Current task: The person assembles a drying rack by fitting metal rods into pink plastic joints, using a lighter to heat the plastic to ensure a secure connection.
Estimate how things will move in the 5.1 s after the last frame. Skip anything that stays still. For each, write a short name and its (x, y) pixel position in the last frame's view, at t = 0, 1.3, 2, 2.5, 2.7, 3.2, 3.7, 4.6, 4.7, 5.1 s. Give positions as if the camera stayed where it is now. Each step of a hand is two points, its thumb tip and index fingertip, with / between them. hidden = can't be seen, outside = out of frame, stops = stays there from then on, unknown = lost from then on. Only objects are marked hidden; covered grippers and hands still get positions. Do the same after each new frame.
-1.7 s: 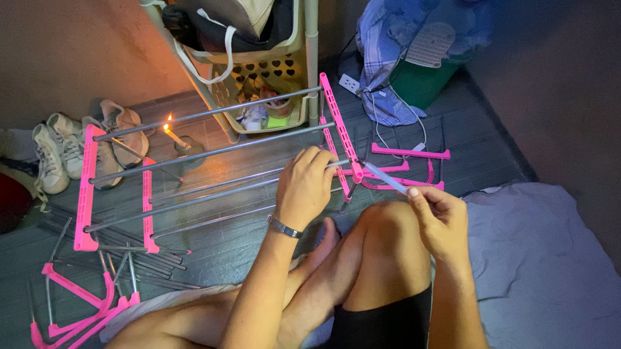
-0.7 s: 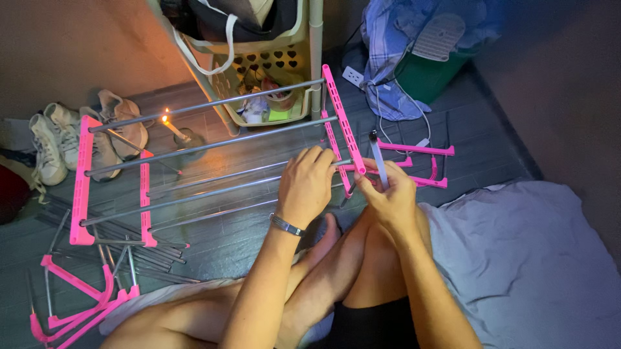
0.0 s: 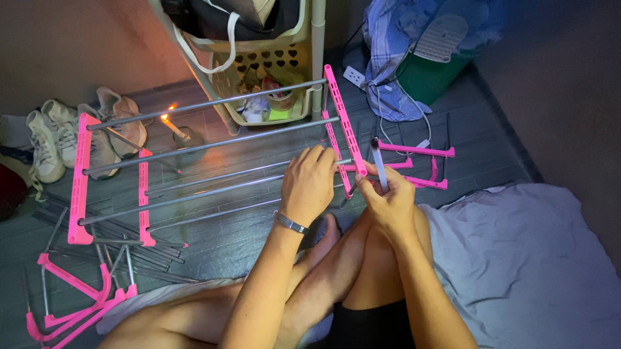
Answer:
glue stick with burnt tip: (379, 165) (378, 157) (376, 161) (377, 169) (374, 158) (363, 155) (358, 160) (359, 156) (359, 149) (365, 140)
left hand: (336, 165)/(334, 161) (334, 166)/(337, 160) (332, 169)/(336, 164) (333, 173)/(337, 169) (333, 167)/(335, 165) (332, 171)/(337, 163) (332, 171)/(336, 165) (331, 168)/(337, 161) (337, 166)/(336, 160) (352, 167)/(347, 133)
right hand: (359, 176)/(363, 163) (357, 170)/(360, 155) (358, 169)/(360, 158) (357, 170)/(360, 169) (360, 164)/(358, 162) (350, 172)/(351, 165) (348, 170)/(349, 154) (348, 170)/(349, 154) (348, 170)/(351, 157) (360, 160)/(359, 150)

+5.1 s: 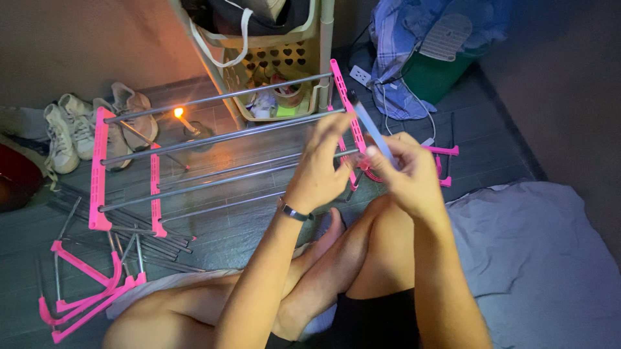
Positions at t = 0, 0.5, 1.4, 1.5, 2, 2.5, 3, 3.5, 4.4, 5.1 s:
glue stick with burnt tip: (373, 132) (339, 164) (366, 130) (368, 135) (427, 135) (410, 128) (411, 106) (334, 64) (305, 47) (305, 39)
straight pink side bar with metal legs: (437, 149) (437, 149) (437, 149) (437, 149) (425, 143) (431, 150) (435, 114) (414, 111) (373, 56) (371, 42)
left hand: (359, 157)/(355, 124) (241, 164)/(248, 174) (370, 151)/(374, 155) (374, 151)/(375, 154) (428, 154)/(423, 157) (417, 147)/(411, 150) (421, 128)/(417, 131) (345, 91)/(340, 97) (312, 73)/(308, 75) (310, 62)/(308, 67)
right hand: (367, 150)/(367, 141) (348, 190)/(338, 187) (407, 144)/(404, 142) (405, 140)/(402, 136) (401, 143)/(402, 139) (412, 148)/(411, 140) (434, 119)/(438, 105) (398, 75)/(394, 67) (356, 6)/(358, 9) outside

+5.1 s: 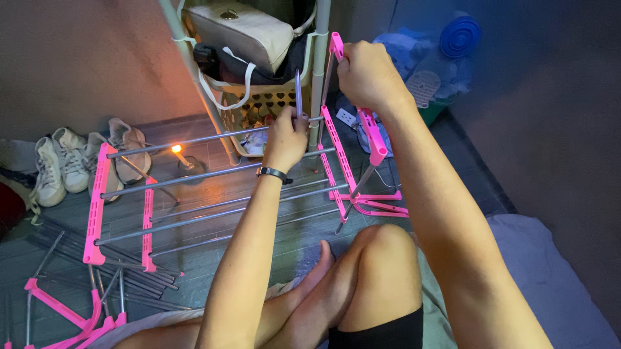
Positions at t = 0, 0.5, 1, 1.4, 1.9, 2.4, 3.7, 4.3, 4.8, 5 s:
glue stick with burnt tip: (299, 95) (301, 99) (302, 99) (327, 105) (384, 165) (368, 184) (382, 192) (255, 264) (258, 222) (250, 218)
straight pink side bar with metal legs: (359, 102) (359, 102) (364, 101) (395, 110) (405, 176) (390, 196) (340, 217) stops
left hand: (304, 115)/(301, 119) (306, 118)/(302, 119) (308, 120)/(304, 124) (334, 127)/(330, 130) (392, 188)/(385, 186) (376, 201)/(371, 200) (375, 220)/(373, 203) (232, 261)/(221, 250) (247, 243)/(236, 244) (245, 243)/(240, 248)
right hand: (345, 60)/(345, 62) (346, 61)/(345, 65) (351, 61)/(350, 64) (377, 69)/(374, 63) (391, 150)/(389, 129) (376, 181)/(378, 167) (377, 212)/(379, 194) (268, 275)/(263, 267) (264, 236)/(265, 225) (262, 229)/(265, 222)

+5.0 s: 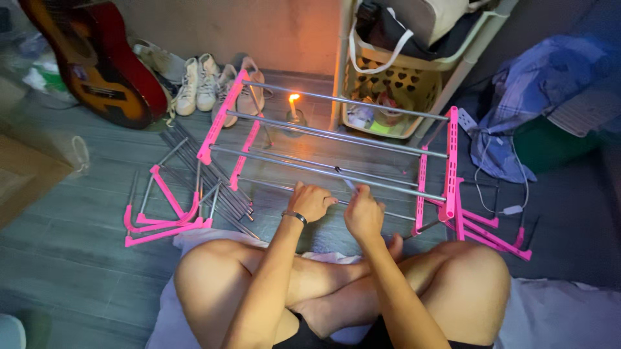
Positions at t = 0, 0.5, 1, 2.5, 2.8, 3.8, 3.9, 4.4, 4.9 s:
glue stick with burnt tip: (347, 180) (351, 178) (349, 174) (68, 209) (53, 216) (71, 225) (76, 226) (136, 189) (270, 141)
pink and metal rack: (335, 157) (333, 155) (333, 150) (42, 219) (33, 230) (25, 271) (24, 272) (3, 283) (3, 283)
left hand: (336, 201)/(328, 203) (332, 189)/(320, 188) (317, 157)/(313, 155) (57, 239)/(51, 241) (43, 248)/(38, 248) (33, 278)/(40, 273) (32, 278)/(40, 275) (105, 219)/(97, 218) (249, 155)/(250, 152)
right hand: (355, 195)/(359, 190) (355, 192)/(360, 186) (355, 188)/(358, 190) (100, 211)/(95, 200) (80, 212)/(79, 209) (100, 229)/(96, 220) (104, 229)/(98, 220) (156, 193)/(156, 187) (278, 152)/(280, 148)

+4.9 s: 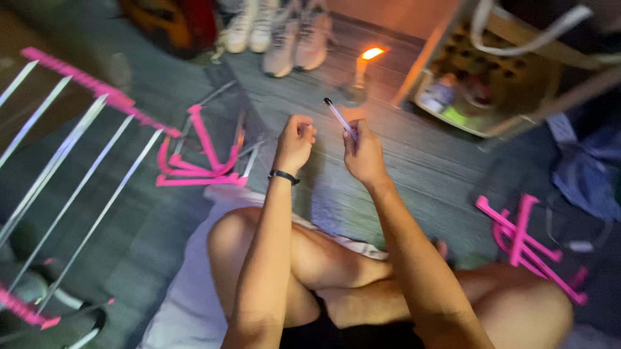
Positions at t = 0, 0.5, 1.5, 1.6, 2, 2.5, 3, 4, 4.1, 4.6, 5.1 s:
glue stick with burnt tip: (340, 118) (450, 173) (367, 166) (362, 165) (339, 145) (321, 129) (322, 135) (321, 135) (328, 131) (360, 131) (408, 151)
straight pink side bar with metal legs: (205, 139) (205, 139) (205, 139) (205, 139) (205, 139) (205, 139) (198, 142) (202, 132) (201, 131) (209, 136) (234, 119)
curved pink handle with metal legs: (201, 173) (201, 173) (201, 173) (201, 173) (201, 173) (201, 173) (201, 173) (243, 138) (256, 139) (263, 91) (268, 89)
long metal rod: hidden hidden hidden hidden (280, 136) (300, 125) (294, 120) (287, 110) (294, 101) (327, 93) (359, 119)
left hand: (309, 127)/(309, 123) (399, 173)/(398, 170) (282, 160)/(280, 153) (282, 158)/(280, 154) (313, 165)/(304, 157) (339, 180)/(329, 171) (236, 152)/(227, 148) (228, 124)/(224, 121) (228, 120)/(225, 114) (252, 99)/(252, 97) (244, 57)/(251, 61)
right hand: (346, 133)/(350, 129) (448, 182)/(454, 187) (366, 174)/(369, 178) (360, 173)/(362, 177) (332, 157)/(334, 157) (312, 153)/(315, 146) (315, 155)/(314, 152) (306, 153)/(307, 146) (314, 150)/(313, 142) (340, 146)/(340, 136) (393, 162)/(390, 158)

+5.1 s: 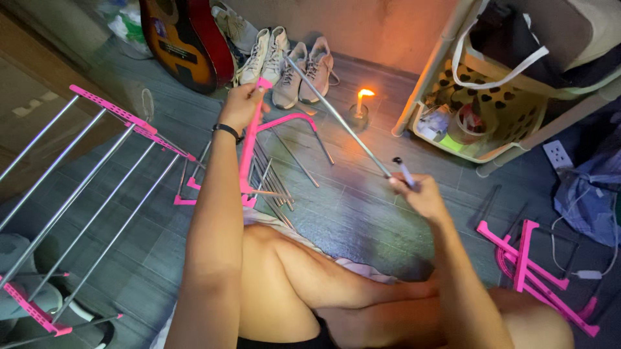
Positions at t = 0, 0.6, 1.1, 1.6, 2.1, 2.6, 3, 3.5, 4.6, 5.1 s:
glue stick with burnt tip: (406, 174) (433, 191) (427, 202) (403, 176) (375, 187) (355, 185) (365, 188) (372, 150) (372, 105) (370, 104)
straight pink side bar with metal legs: (250, 141) (304, 180) (304, 179) (306, 154) (304, 164) (298, 163) (299, 175) stops
long metal rod: (361, 143) (391, 185) (397, 205) (399, 201) (400, 205) (370, 206) (378, 208) (371, 194) (376, 191) (377, 190)
left hand: (263, 89)/(268, 93) (309, 144)/(313, 147) (316, 153)/(310, 155) (311, 153)/(311, 148) (306, 164)/(303, 159) (299, 162)/(299, 155) (317, 157)/(308, 153) (334, 162)/(334, 162) (343, 161)/(347, 162) (343, 161)/(348, 161)
right hand: (392, 183)/(390, 179) (425, 205)/(430, 203) (424, 217)/(428, 212) (395, 189)/(400, 188) (378, 199)/(380, 197) (354, 201)/(356, 198) (364, 202)/(365, 200) (367, 162)/(370, 164) (376, 118)/(375, 114) (374, 115)/(374, 115)

